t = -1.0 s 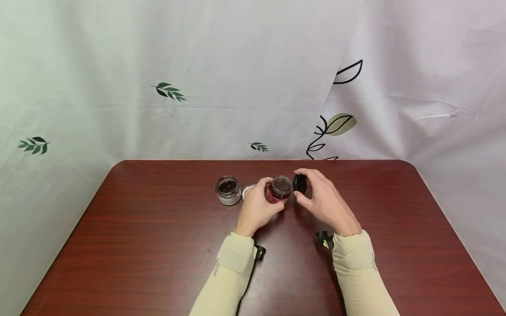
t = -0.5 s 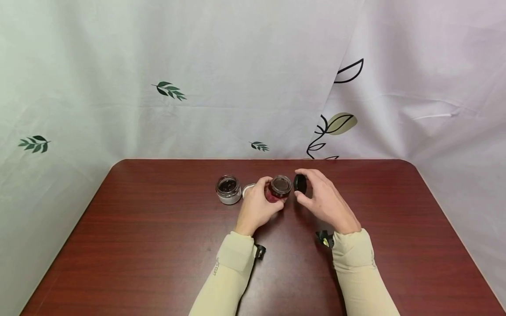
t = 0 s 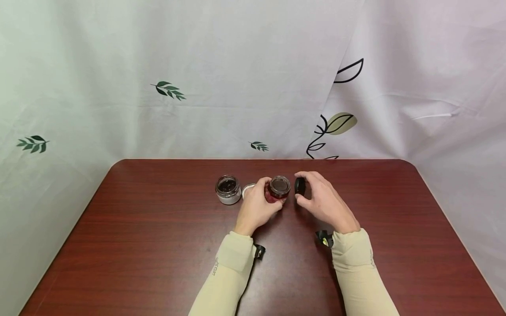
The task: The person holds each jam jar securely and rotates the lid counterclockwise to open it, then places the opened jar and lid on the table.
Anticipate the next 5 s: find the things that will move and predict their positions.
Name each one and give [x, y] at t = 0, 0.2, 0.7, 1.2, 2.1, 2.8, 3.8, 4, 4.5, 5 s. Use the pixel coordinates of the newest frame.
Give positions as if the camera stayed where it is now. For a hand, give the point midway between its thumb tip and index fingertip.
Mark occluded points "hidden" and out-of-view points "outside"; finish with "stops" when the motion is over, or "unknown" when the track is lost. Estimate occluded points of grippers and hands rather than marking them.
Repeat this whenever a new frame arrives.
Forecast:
black jar lid with white inside: [300, 186] [300, 187] [299, 189] [299, 189] [299, 191] [297, 194] [297, 196] stops
right hand: [295, 186] [295, 187] [295, 188] [294, 189] [294, 191] [295, 193] [296, 196] stops

